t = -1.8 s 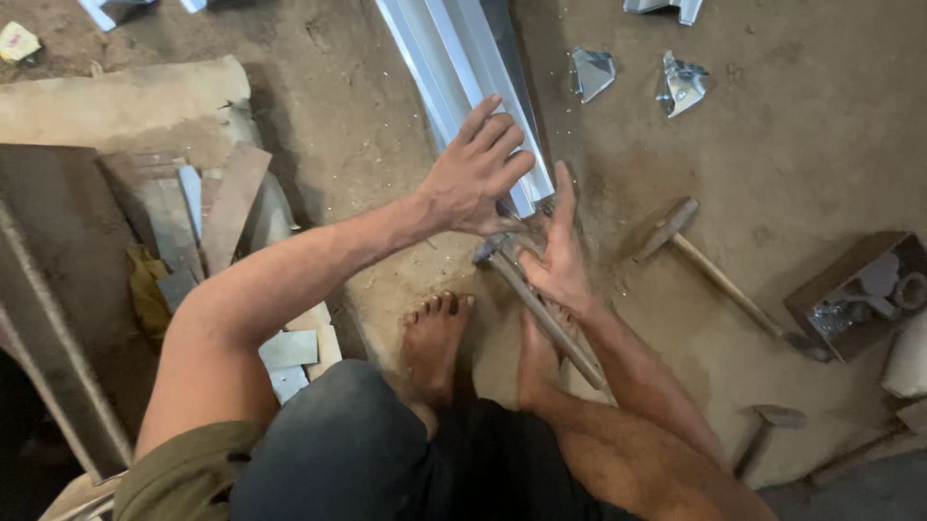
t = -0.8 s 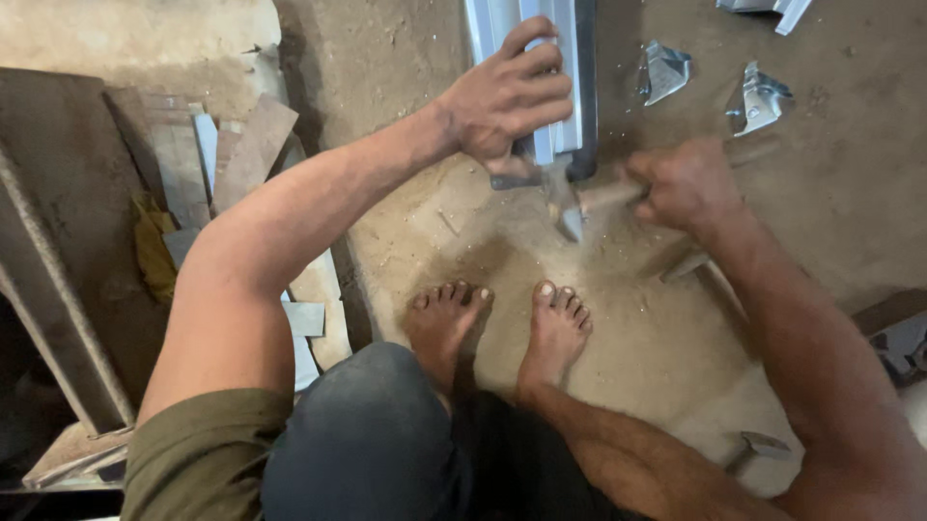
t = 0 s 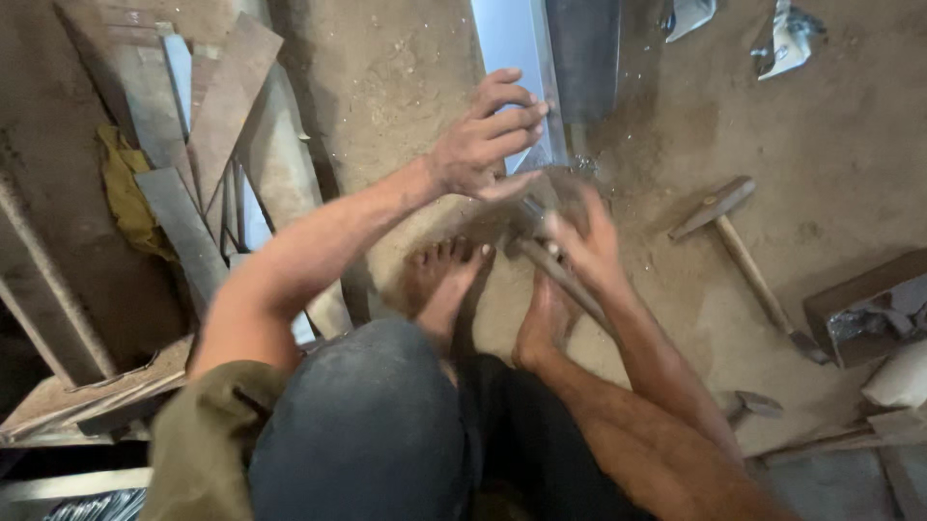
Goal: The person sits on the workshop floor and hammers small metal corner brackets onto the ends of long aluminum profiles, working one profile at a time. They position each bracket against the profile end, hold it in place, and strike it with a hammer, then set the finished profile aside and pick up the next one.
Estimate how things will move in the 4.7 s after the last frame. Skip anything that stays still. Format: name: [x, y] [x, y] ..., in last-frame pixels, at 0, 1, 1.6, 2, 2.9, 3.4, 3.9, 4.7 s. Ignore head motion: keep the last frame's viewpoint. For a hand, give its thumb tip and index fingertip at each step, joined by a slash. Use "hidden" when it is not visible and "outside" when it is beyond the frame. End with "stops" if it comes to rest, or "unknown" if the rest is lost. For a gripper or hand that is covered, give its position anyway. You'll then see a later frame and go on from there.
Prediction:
long aluminum profile: [513, 58] [523, 88] [490, 90] [505, 87] [534, 74] [531, 65] [534, 72] [532, 52]
cross-peen hammer with light handle: [742, 256] [742, 256] [742, 256] [737, 253] [641, 227] [612, 176] [639, 231] [642, 192]
small metal corner bracket: hidden [530, 138] [494, 135] [509, 134] [534, 124] stops
left hand: [527, 175]/[535, 134] [543, 158]/[541, 57] [510, 158]/[507, 48] [520, 153]/[520, 44] [547, 139]/[551, 41] stops
right hand: [547, 221]/[554, 188] [610, 164]/[611, 153] [549, 128]/[552, 104] [715, 261]/[754, 251] [631, 243]/[648, 248] [628, 240]/[646, 245] [619, 233]/[644, 243] [632, 228]/[657, 227]

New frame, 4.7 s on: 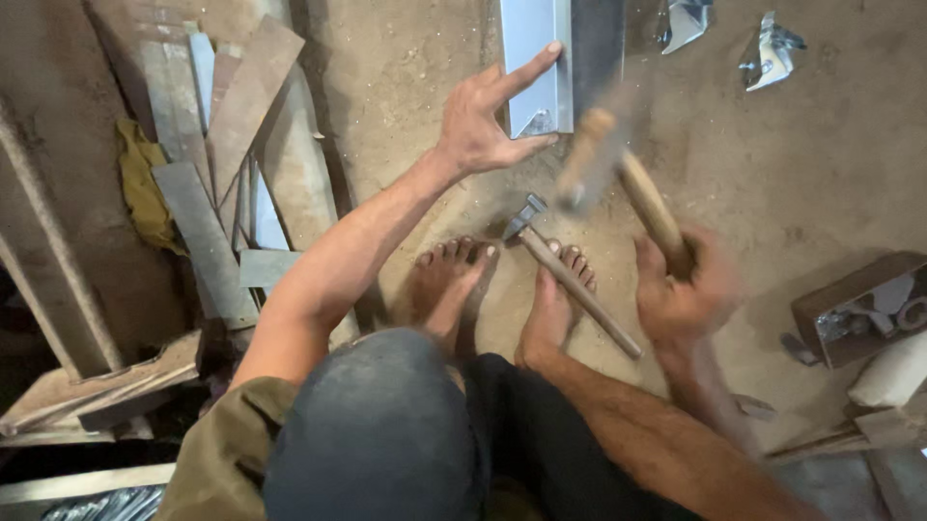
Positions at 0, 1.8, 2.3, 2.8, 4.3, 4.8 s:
long aluminum profile: [537, 61] [577, 57] hidden hidden hidden [567, 83]
cross-peen hammer with light handle: [640, 195] [674, 266] [674, 266] [674, 266] [655, 284] [629, 199]
left hand: [550, 141]/[558, 50] [551, 30]/[562, 41] unknown
right hand: [632, 230]/[654, 229] [601, 172]/[604, 165] [580, 127]/[613, 107] unknown

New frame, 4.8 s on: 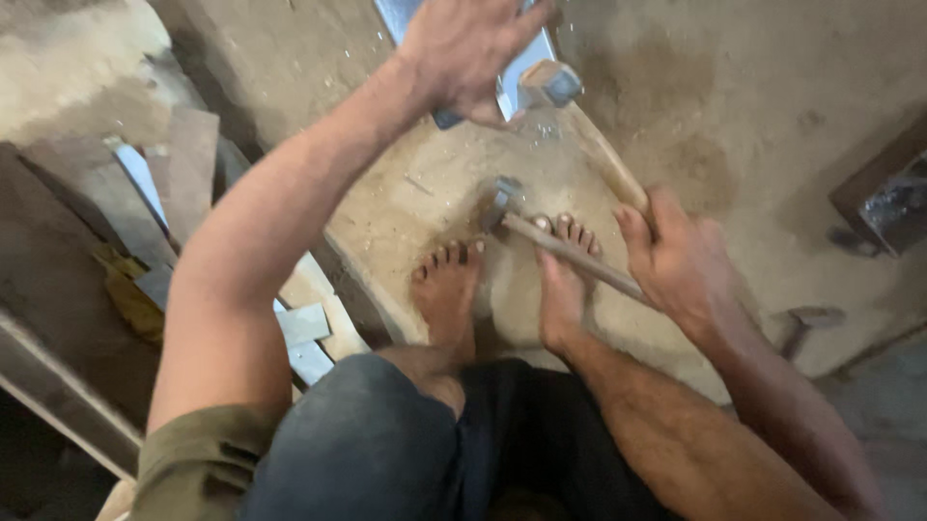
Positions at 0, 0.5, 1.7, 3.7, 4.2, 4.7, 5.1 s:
long aluminum profile: [500, 51] [513, 45] [494, 14] hidden outside outside outside
cross-peen hammer with light handle: [600, 152] [687, 237] [704, 191] [716, 199] stops
small metal corner bracket: hidden hidden hidden hidden [773, 27] [776, 125] [772, 126]
left hand: [516, 117]/[542, 10] [520, 110]/[543, 8] [508, 120]/[569, 14] unknown
right hand: [628, 224]/[646, 216] [634, 236]/[649, 219] [699, 205]/[716, 190] [619, 84]/[651, 49] [787, 49]/[825, 15] [755, 134]/[789, 102] [748, 131]/[789, 100]

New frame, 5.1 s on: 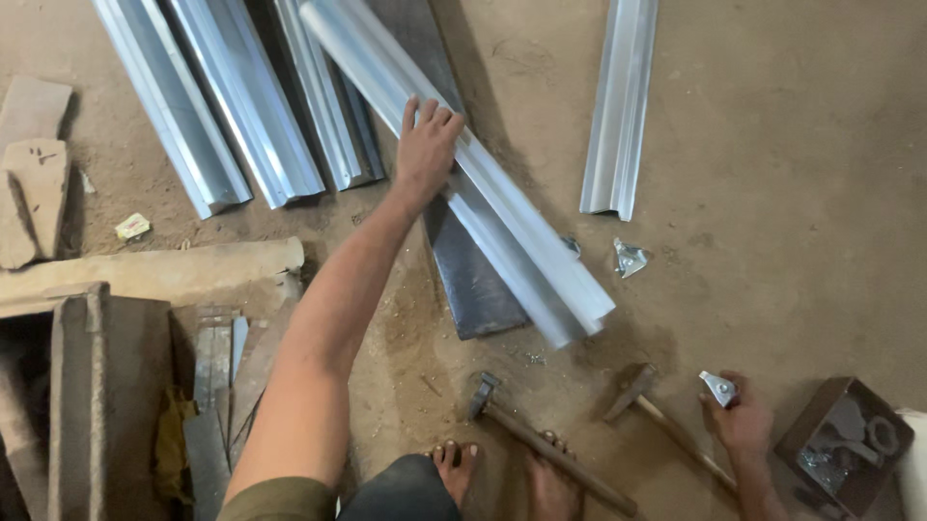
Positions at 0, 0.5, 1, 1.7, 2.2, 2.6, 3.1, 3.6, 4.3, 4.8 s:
long aluminum profile: [456, 166] [449, 158] [478, 256] [478, 256] [478, 256] [478, 256] [478, 256] [478, 256] [501, 253] [503, 255]
cross-peen hammer with light handle: [671, 431] [671, 431] [671, 431] [675, 422] [600, 399] [521, 354] [524, 365] [659, 431] stops
small metal corner bracket: [717, 388] [675, 361] [566, 370] [461, 332] [463, 322] [461, 316] [462, 321] [542, 368] [563, 345] [560, 357]
left hand: [449, 136]/[461, 118] [507, 303]/[533, 270] [529, 397]/[515, 384] [454, 339]/[457, 336] [456, 328]/[457, 323] [460, 324]/[461, 317] [461, 324]/[463, 317] [525, 397]/[520, 389] [491, 301]/[523, 271] [512, 341]/[545, 298]
right hand: [699, 389]/[724, 369] [663, 373]/[683, 351] [553, 395]/[575, 363] [658, 426]/[677, 406] [612, 447]/[620, 415] [549, 396]/[537, 355] [555, 404]/[545, 364] [592, 422]/[592, 379] [573, 354]/[576, 343] [567, 357]/[568, 330]

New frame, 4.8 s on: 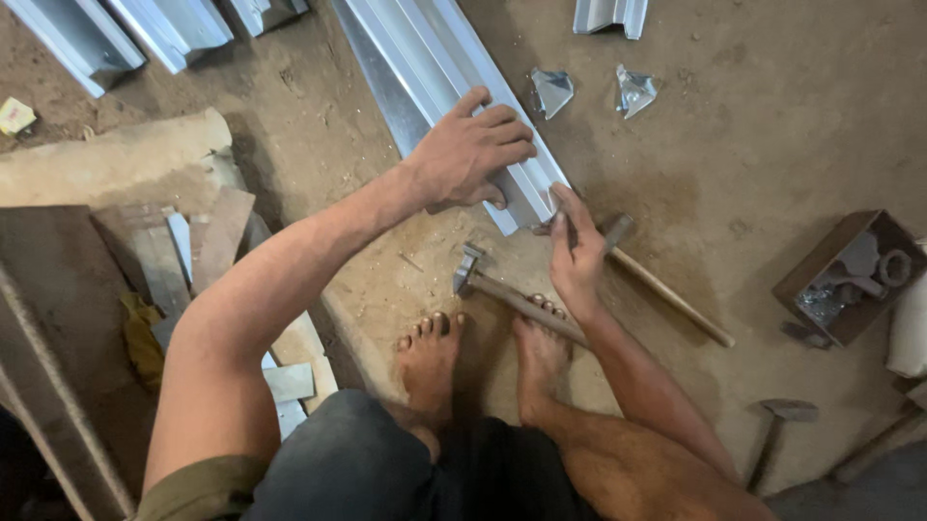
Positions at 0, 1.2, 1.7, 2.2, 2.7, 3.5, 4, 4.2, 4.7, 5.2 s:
long aluminum profile: [452, 101] [372, 27] [424, 123] [399, 102] [395, 108] [398, 119] [414, 165] [410, 158] [405, 169] [409, 167]
square-faced hammer with dark handle: [524, 305] [524, 305] [524, 305] [547, 286] [545, 237] [523, 207] [514, 298] stops
small metal corner bracket: [550, 220] [507, 229] hidden hidden hidden hidden [470, 244] [469, 238] [466, 219] [468, 219]
left hand: [495, 207]/[530, 154] [488, 197]/[513, 169] [501, 239]/[494, 184] [469, 202]/[455, 153] [463, 208]/[458, 159] [463, 201]/[460, 153] [473, 252]/[469, 223] [483, 240]/[478, 207] [484, 231]/[449, 159] [485, 228]/[451, 157]
right hand: [558, 219]/[559, 189] [506, 234]/[537, 183] [518, 266]/[545, 196] [561, 311]/[566, 291] [529, 285]/[538, 286] [557, 186]/[584, 201] [501, 260]/[500, 234] [475, 227]/[475, 225] [556, 220]/[552, 208] [555, 230]/[534, 221]

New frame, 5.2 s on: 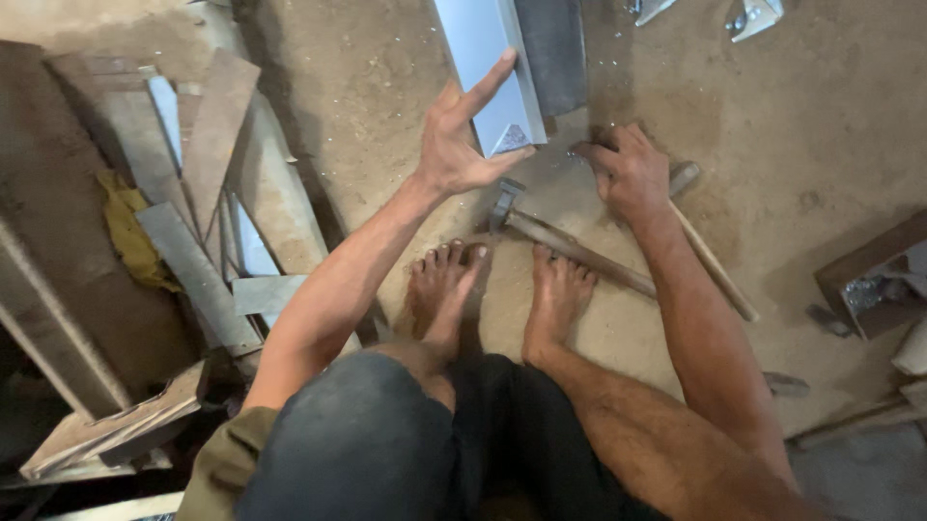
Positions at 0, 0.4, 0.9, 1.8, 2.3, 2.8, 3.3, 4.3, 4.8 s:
long aluminum profile: [488, 72] [487, 63] [474, 66] [489, 53] [492, 45] [495, 55] [489, 47] [499, 28] [496, 20]
cross-peen hammer with light handle: [701, 249] [701, 249] [701, 249] [613, 203] [603, 182] [624, 205] [604, 188] [677, 227] [766, 263]
small metal corner bracket: [511, 140] [508, 137] [495, 134] [508, 124] [511, 123] [513, 122] [508, 122] [520, 114] [519, 116]
left hand: [526, 154]/[508, 58] [529, 154]/[507, 52] [512, 151]/[496, 42] [518, 140]/[508, 36] [526, 136]/[512, 39] [521, 138]/[512, 37] [522, 137]/[510, 39] [534, 125]/[522, 32] [531, 131]/[519, 33]
right hand: [598, 166]/[578, 151] [581, 162]/[586, 145] [572, 136]/[578, 115] [615, 234]/[630, 223] [613, 230]/[630, 227] [613, 223]/[634, 212] [609, 223]/[627, 215] [609, 206]/[623, 185] [625, 223]/[646, 213]

